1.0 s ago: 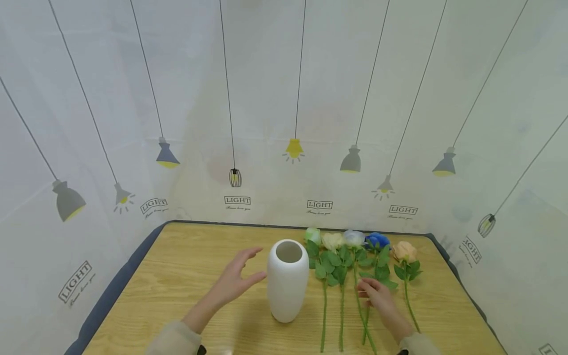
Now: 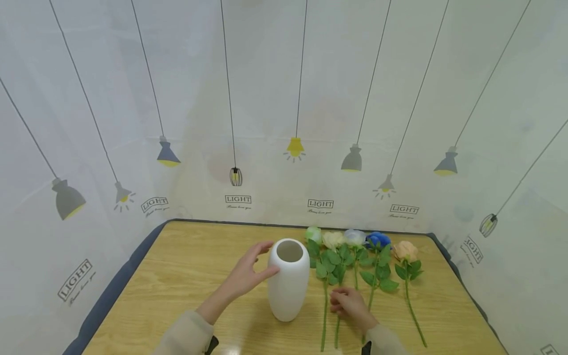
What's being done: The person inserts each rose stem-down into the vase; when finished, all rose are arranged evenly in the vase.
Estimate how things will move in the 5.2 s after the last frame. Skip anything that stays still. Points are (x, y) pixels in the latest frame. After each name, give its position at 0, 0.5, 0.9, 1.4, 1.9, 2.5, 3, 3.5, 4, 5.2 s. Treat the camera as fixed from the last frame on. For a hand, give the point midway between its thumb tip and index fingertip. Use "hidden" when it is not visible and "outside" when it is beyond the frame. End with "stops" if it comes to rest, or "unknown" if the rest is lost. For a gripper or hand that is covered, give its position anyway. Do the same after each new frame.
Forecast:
light green rose: (324, 273) (324, 273) (324, 273) (323, 274) (324, 273) (324, 273) (333, 267) (338, 248) (345, 226) (336, 178)
right hand: (331, 286) (324, 284) (324, 287) (327, 289) (327, 285) (326, 284) (333, 280) (340, 269) (346, 249) (334, 204)

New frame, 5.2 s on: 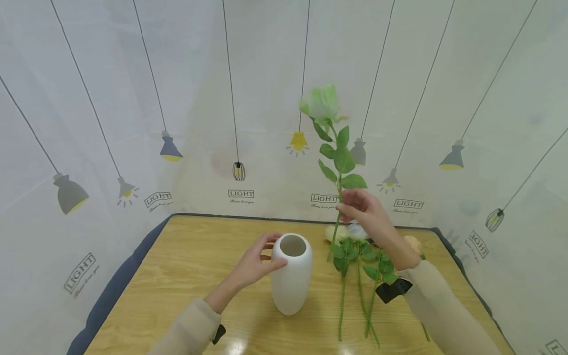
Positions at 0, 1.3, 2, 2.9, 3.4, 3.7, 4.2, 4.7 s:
light green rose: (340, 174) (292, 166) (276, 203) (278, 218) (282, 228) (284, 233) stops
right hand: (338, 200) (298, 193) (290, 227) (292, 242) (292, 235) (290, 219) (280, 224) (285, 222)

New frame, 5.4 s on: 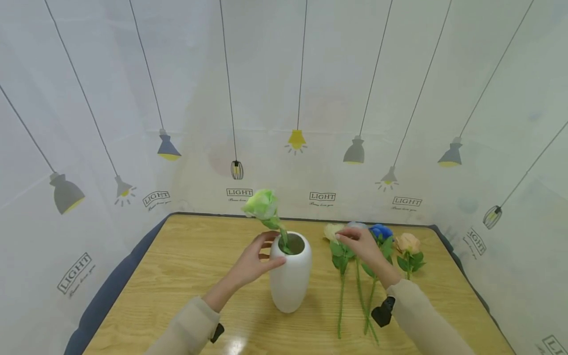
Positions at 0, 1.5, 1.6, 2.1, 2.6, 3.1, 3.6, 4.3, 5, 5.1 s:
cream rose: (343, 269) (343, 269) (343, 269) (343, 269) (342, 268) (345, 265) (341, 258) (349, 231) (362, 204) (363, 203)
right hand: (334, 231) (343, 265) (343, 266) (341, 270) (341, 273) (340, 269) (339, 266) (341, 248) (352, 228) (353, 225)

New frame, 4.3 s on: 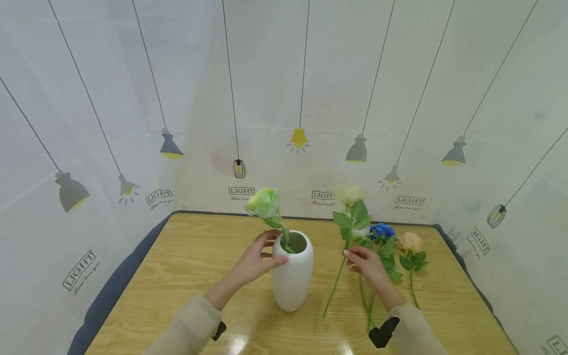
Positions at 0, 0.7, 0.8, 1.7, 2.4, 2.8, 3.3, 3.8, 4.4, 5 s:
cream rose: (349, 235) (363, 209) (365, 208) (376, 185) (341, 186) (315, 195) (294, 206) (290, 218) (291, 229) (291, 233)
right hand: (343, 247) (354, 227) (355, 225) (359, 197) (329, 204) (311, 214) (300, 226) (296, 236) (298, 231) (298, 227)

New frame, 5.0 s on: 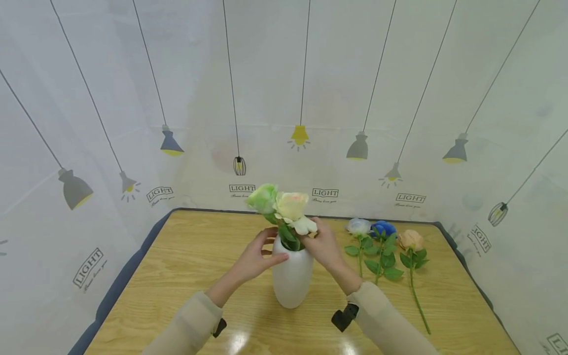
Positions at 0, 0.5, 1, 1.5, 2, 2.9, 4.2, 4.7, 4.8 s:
right hand: (298, 225) (300, 226) (316, 227) (342, 233) (359, 244) (364, 258) (358, 271) stops

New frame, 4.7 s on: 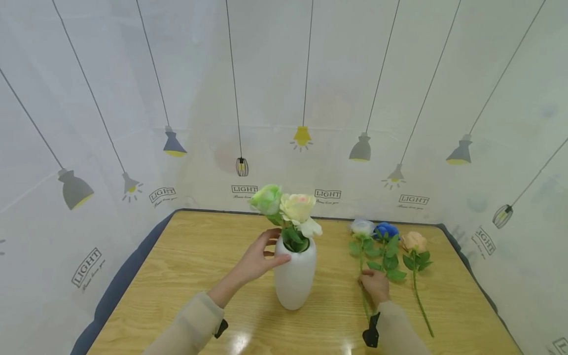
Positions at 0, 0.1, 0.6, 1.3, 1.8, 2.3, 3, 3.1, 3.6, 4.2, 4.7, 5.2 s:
pale blue rose: (361, 260) (361, 259) (361, 248) (354, 224) (359, 217) (375, 208) (389, 176) (387, 175) (358, 178) (332, 195) (317, 207) (316, 210)
right hand: (359, 270) (358, 269) (359, 257) (350, 240) (347, 235) (358, 220) (362, 192) (358, 192) (336, 200) (315, 219) (307, 233) (307, 235)

